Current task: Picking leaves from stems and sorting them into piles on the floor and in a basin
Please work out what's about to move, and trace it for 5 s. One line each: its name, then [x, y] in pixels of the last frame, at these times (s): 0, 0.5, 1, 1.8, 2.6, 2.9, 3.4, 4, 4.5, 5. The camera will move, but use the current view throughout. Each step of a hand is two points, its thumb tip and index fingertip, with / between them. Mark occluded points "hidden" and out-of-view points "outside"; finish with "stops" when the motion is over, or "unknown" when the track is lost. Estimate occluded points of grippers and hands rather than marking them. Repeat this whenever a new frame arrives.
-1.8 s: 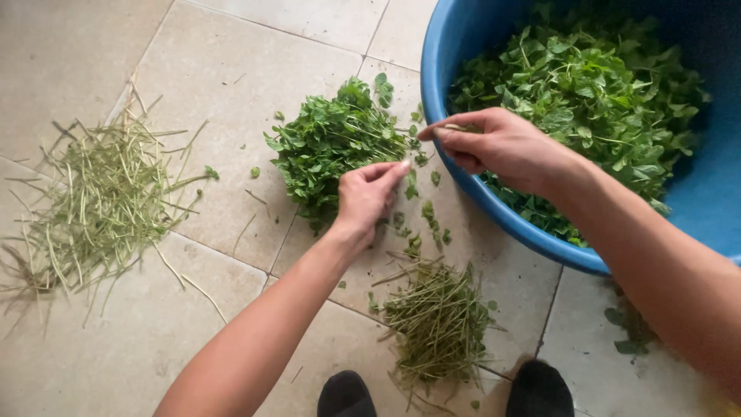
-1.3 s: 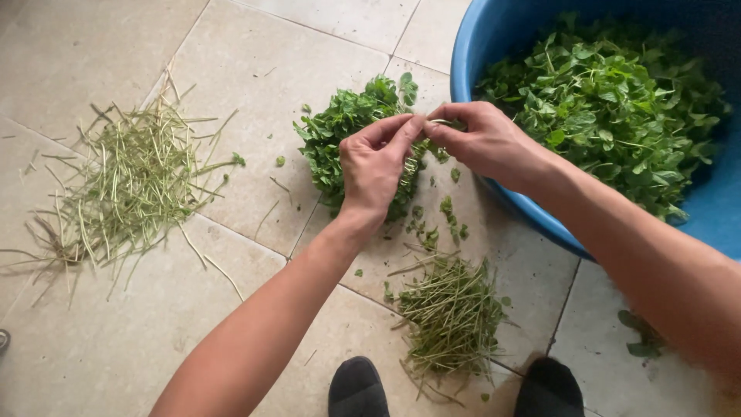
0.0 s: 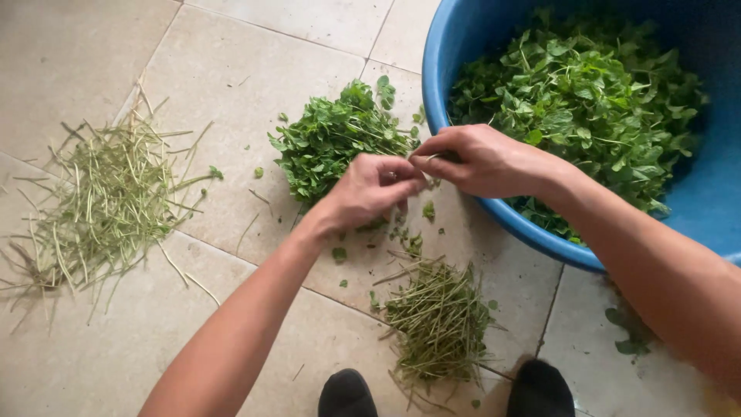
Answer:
handful of picked green leaves: [449, 158] [459, 130] [453, 129] [438, 157] [417, 177] [454, 128] [484, 96] [494, 99] [460, 120] [475, 138]
small leafy sprig: hidden hidden [372, 221] [364, 230] [391, 184] [413, 273] hidden hidden hidden hidden
left hand: [419, 190]/[424, 186] [393, 243]/[394, 241] [376, 241]/[381, 226] [385, 248]/[388, 246] [385, 193]/[391, 187] [410, 284]/[408, 283] [439, 165]/[423, 129] [429, 292]/[426, 253] [352, 149]/[359, 161] [349, 133]/[352, 143]
right hand: [421, 168]/[428, 175] [444, 110]/[437, 121] [429, 135]/[415, 130] [430, 164]/[404, 158] [401, 187]/[402, 188] [438, 104]/[431, 114] [475, 70]/[462, 85] [485, 80]/[472, 86] [442, 103]/[431, 111] [458, 122]/[440, 127]

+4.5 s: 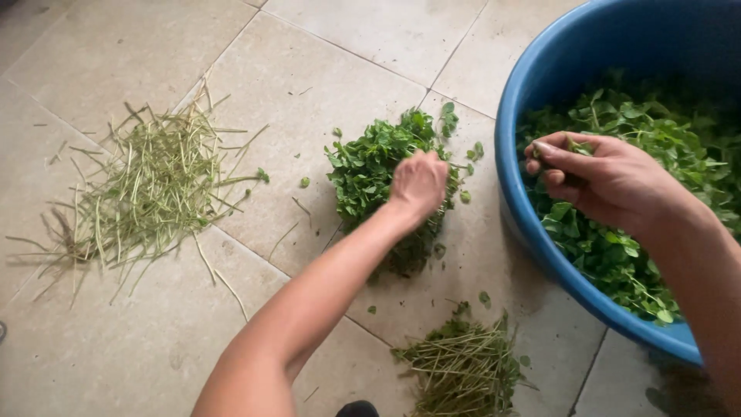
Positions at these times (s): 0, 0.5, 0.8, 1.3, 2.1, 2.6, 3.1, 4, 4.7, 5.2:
handful of picked green leaves: [565, 164] [581, 186] [546, 198] [516, 168] [513, 199] [521, 180] [518, 199] [578, 186] [580, 189] [546, 192]
long-stemmed leafy sprig: hidden [439, 149] [425, 111] [450, 147] [458, 144] [478, 150] [481, 151] [478, 261] hidden hidden
leafy herb sprig: hidden hidden hidden hidden hidden hidden hidden hidden [487, 181] [510, 191]
left hand: [429, 170]/[432, 183] [435, 154]/[435, 164] [436, 115]/[432, 105] [445, 138]/[439, 127] [456, 121]/[450, 118] [479, 149]/[472, 140] [483, 151]/[470, 142] [471, 282]/[468, 277] [485, 177]/[477, 165] [505, 195]/[500, 185]
right hand: [550, 145]/[535, 150] [567, 166]/[544, 167] [526, 180]/[508, 167] [493, 154]/[481, 149] [496, 173]/[487, 178] [486, 177]/[477, 173] [494, 174]/[483, 183] [580, 159]/[565, 162] [585, 146]/[554, 153] [517, 172]/[502, 178]

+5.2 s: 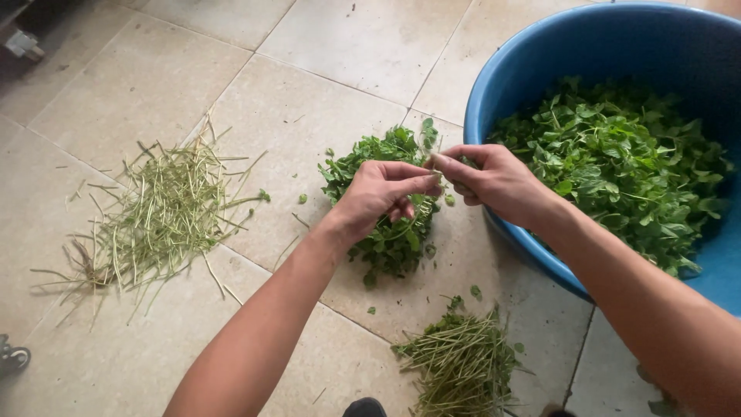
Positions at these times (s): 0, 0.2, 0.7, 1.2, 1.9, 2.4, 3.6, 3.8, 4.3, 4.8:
handful of picked green leaves: [465, 171] [478, 157] [451, 194] [496, 165] [510, 181] [484, 190] [474, 193] [495, 177] [501, 186] [487, 202]
leafy herb sprig: hidden hidden hidden hidden [396, 172] [433, 161] [424, 142] [435, 225] hidden hidden
leafy herb sprig: hidden hidden hidden hidden hidden hidden hidden hidden [397, 250] [395, 227]
left hand: [433, 180]/[431, 173] [421, 179]/[418, 173] [409, 145]/[407, 148] [444, 268]/[443, 270] [385, 170]/[390, 176] [418, 178]/[419, 171] [433, 143]/[426, 146] [436, 223]/[433, 217] [384, 268]/[389, 261] [383, 231]/[381, 229]
right hand: [438, 158]/[429, 166] [450, 151]/[450, 163] [429, 183]/[421, 190] [499, 125]/[490, 136] [495, 131]/[484, 149] [450, 152]/[440, 153] [451, 163]/[446, 173] [487, 135]/[478, 147] [484, 140]/[477, 149] [462, 162]/[455, 169]

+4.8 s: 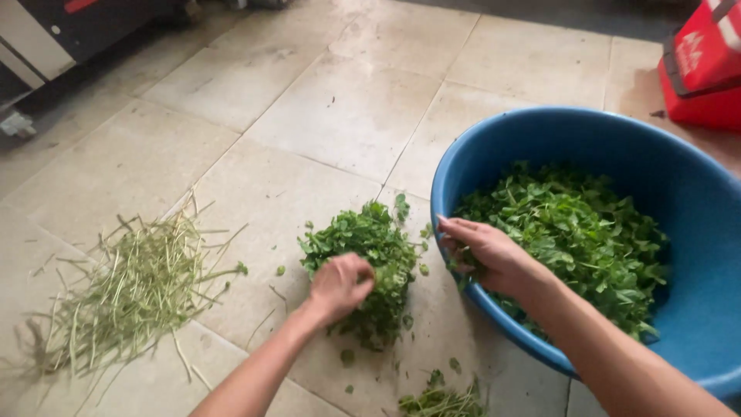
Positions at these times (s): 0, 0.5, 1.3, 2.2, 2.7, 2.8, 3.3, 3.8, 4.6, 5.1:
handful of picked green leaves: [465, 257] [462, 232] [455, 232] [448, 219] [446, 238] [444, 235] [444, 224] [445, 222] [448, 211] [452, 219]
leafy herb sprig: [382, 278] [400, 211] [415, 218] [421, 227] [419, 237] [420, 234] [403, 215] [412, 209] [415, 202] [408, 202]
left hand: [370, 282]/[368, 280] [390, 215]/[382, 207] [397, 222]/[394, 213] [416, 228]/[413, 222] [410, 204]/[409, 205] [409, 204]/[407, 204] [390, 190]/[392, 192] [414, 208]/[403, 197] [416, 201]/[405, 194] [405, 196]/[398, 190]
right hand: [440, 220]/[435, 225] [439, 201]/[431, 203] [424, 225]/[429, 239] [418, 214]/[416, 217] [417, 224]/[420, 234] [417, 221]/[419, 231] [416, 220]/[414, 236] [422, 221]/[423, 231] [429, 207]/[428, 213] [420, 216]/[420, 229]

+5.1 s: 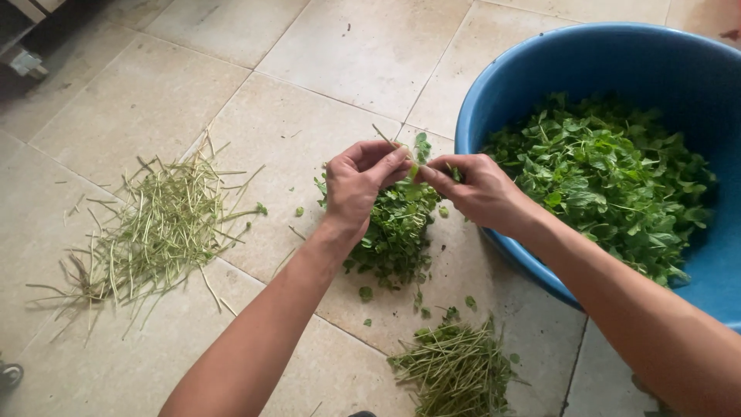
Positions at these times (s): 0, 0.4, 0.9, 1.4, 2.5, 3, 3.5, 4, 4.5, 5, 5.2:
handful of picked green leaves: [454, 175] [470, 162] [498, 164] [501, 168] [465, 174] [503, 160] [525, 169] [529, 176] [491, 182] [471, 179] [491, 174]
leafy herb sprig: [408, 158] [444, 240] hidden hidden hidden hidden hidden hidden hidden hidden hidden
long-stemmed leafy sprig: hidden hidden hidden [414, 140] [414, 140] [414, 140] [379, 134] [400, 142] [419, 141] [427, 166] [419, 160]
left hand: [404, 150]/[397, 145] [443, 252]/[447, 241] [419, 201]/[423, 204] [413, 185]/[419, 189] [434, 209]/[443, 197] [390, 161]/[396, 172] [377, 152]/[376, 152] [378, 136]/[378, 142] [409, 171]/[406, 164] [408, 187]/[408, 180] [398, 188]/[394, 181]
right hand: [420, 171]/[420, 186] [475, 126]/[467, 140] [491, 124]/[487, 138] [496, 132]/[491, 143] [458, 145]/[455, 153] [506, 126]/[491, 133] [518, 131]/[505, 137] [516, 138]/[501, 143] [466, 150]/[459, 154] [454, 171]/[450, 181] [482, 142]/[480, 156]

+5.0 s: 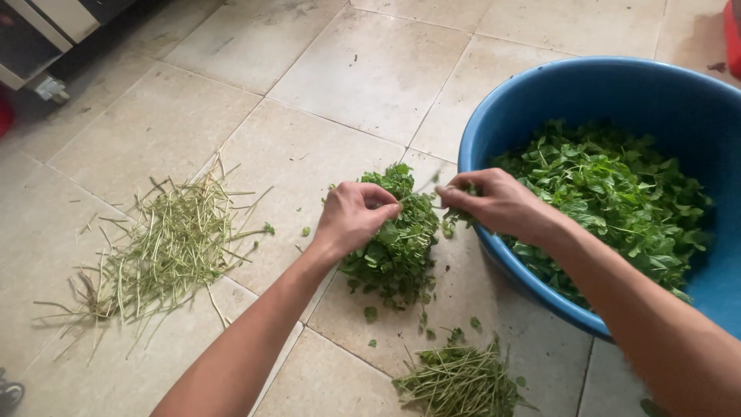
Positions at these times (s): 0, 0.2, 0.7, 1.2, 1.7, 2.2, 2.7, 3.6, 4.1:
handful of picked green leaves: [461, 206] [479, 202] [457, 231] [453, 235] [460, 207] [445, 208] [490, 191] [458, 204] [431, 220]
long-stemmed leafy sprig: [415, 195] [408, 189] [404, 175] [386, 171] [389, 169] [414, 189] [439, 332] hidden hidden
leafy herb sprig: hidden hidden hidden hidden hidden hidden hidden [410, 209] [392, 196]
left hand: [400, 213]/[400, 206] [390, 213]/[387, 207] [409, 182]/[403, 183] [381, 161]/[375, 166] [401, 170]/[395, 171] [418, 186]/[413, 183] [429, 332]/[437, 323] [391, 213]/[395, 215] [376, 179]/[379, 176]
right hand: [443, 198]/[441, 208] [470, 171]/[469, 185] [429, 204]/[422, 212] [428, 205]/[418, 213] [444, 177]/[445, 191] [426, 203]/[422, 199] [498, 160]/[484, 168] [438, 197]/[428, 188] [405, 229]/[396, 225]

